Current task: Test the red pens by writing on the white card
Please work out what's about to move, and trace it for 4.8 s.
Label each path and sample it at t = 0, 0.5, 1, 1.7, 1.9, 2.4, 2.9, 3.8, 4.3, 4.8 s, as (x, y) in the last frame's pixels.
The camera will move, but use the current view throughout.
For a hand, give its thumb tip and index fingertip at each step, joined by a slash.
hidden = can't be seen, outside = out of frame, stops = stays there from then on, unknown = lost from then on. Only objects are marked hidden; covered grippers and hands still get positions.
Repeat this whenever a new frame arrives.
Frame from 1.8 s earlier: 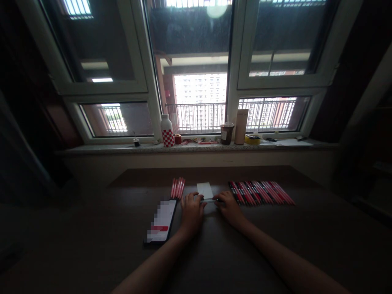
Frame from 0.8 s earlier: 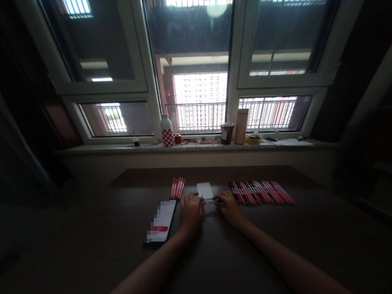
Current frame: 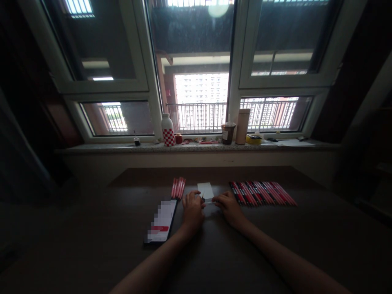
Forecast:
right hand: (217, 204)/(211, 202) (217, 201)/(212, 200) (221, 198)/(216, 196) (221, 198)/(216, 197) (221, 198)/(217, 197) (222, 198)/(218, 197) (222, 198)/(219, 197) (221, 199)/(217, 198) (219, 201)/(215, 199) (219, 201)/(213, 199)

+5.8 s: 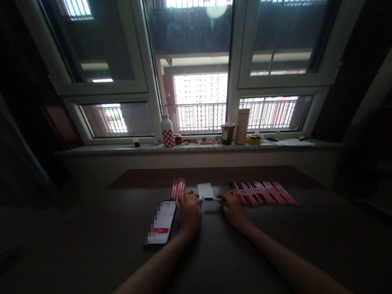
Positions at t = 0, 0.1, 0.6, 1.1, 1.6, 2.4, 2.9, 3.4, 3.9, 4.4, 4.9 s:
left hand: (199, 200)/(199, 197) (199, 201)/(199, 199) (202, 204)/(201, 202) (201, 205)/(201, 205) (203, 205)/(202, 205) (202, 204)/(202, 204) (200, 203)/(200, 201) (201, 203)/(200, 202) (200, 203)/(200, 201) (196, 203)/(198, 201) (199, 203)/(202, 202)

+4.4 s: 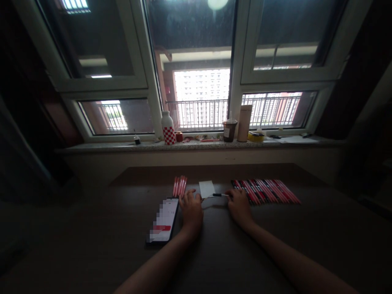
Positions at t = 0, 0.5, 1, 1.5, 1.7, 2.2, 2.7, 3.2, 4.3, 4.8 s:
right hand: (229, 196)/(225, 195) (228, 197)/(223, 196) (224, 200)/(218, 198) stops

